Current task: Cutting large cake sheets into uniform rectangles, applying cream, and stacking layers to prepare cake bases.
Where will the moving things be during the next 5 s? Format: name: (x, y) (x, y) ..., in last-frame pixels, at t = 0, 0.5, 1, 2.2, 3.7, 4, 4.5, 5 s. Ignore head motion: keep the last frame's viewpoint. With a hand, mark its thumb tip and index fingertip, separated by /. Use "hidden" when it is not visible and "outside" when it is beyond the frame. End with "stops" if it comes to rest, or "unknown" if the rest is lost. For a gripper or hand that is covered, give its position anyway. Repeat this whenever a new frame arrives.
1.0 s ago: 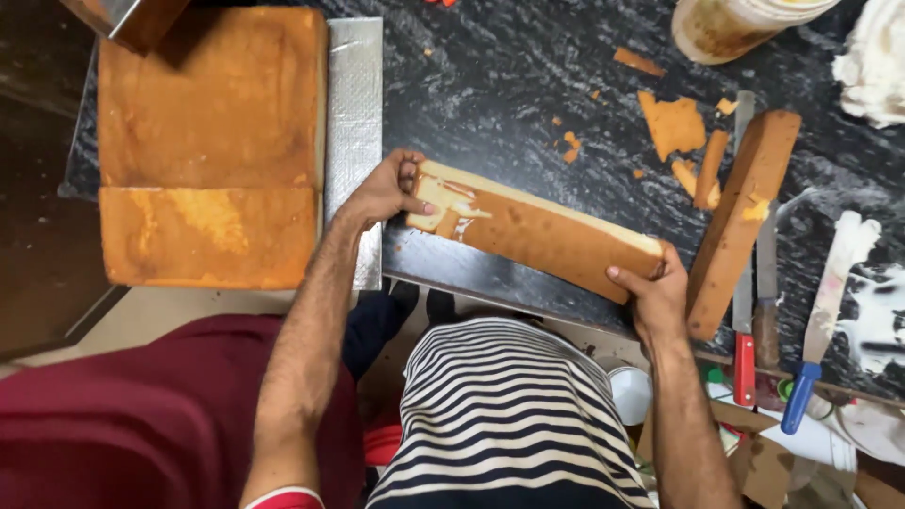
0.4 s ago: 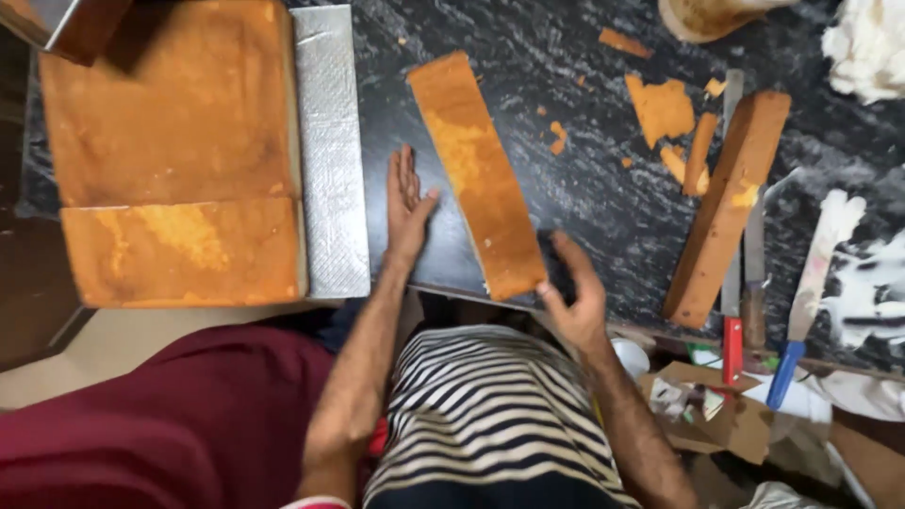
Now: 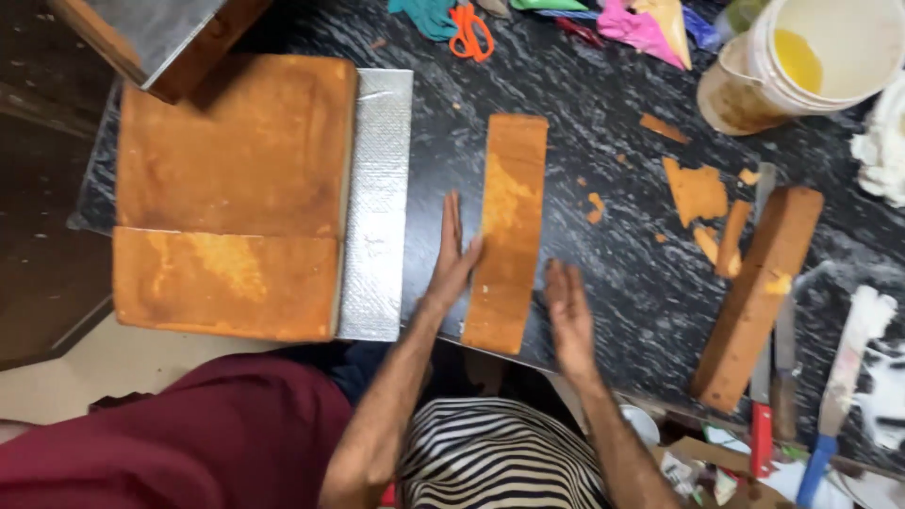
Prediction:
rectangular sponge cake strip: (506, 233) (500, 228) (508, 196) stops
blue-handled palette knife: (841, 396) (841, 396) (841, 396) (841, 396) (850, 390) outside (822, 393) (683, 350)
left hand: (483, 235)/(447, 194) (486, 185)/(449, 144) (560, 153)/(523, 95) (548, 287)/(509, 203) (794, 392)/(824, 345) (758, 434)/(805, 388) (648, 334)/(679, 305) (318, 319)/(258, 292)
right hand: (556, 300)/(572, 262) (547, 240)/(567, 204) (524, 272)/(551, 241) (610, 394)/(623, 357) (821, 422)/(880, 413) (894, 451)/outside (828, 442)/(814, 429) unknown

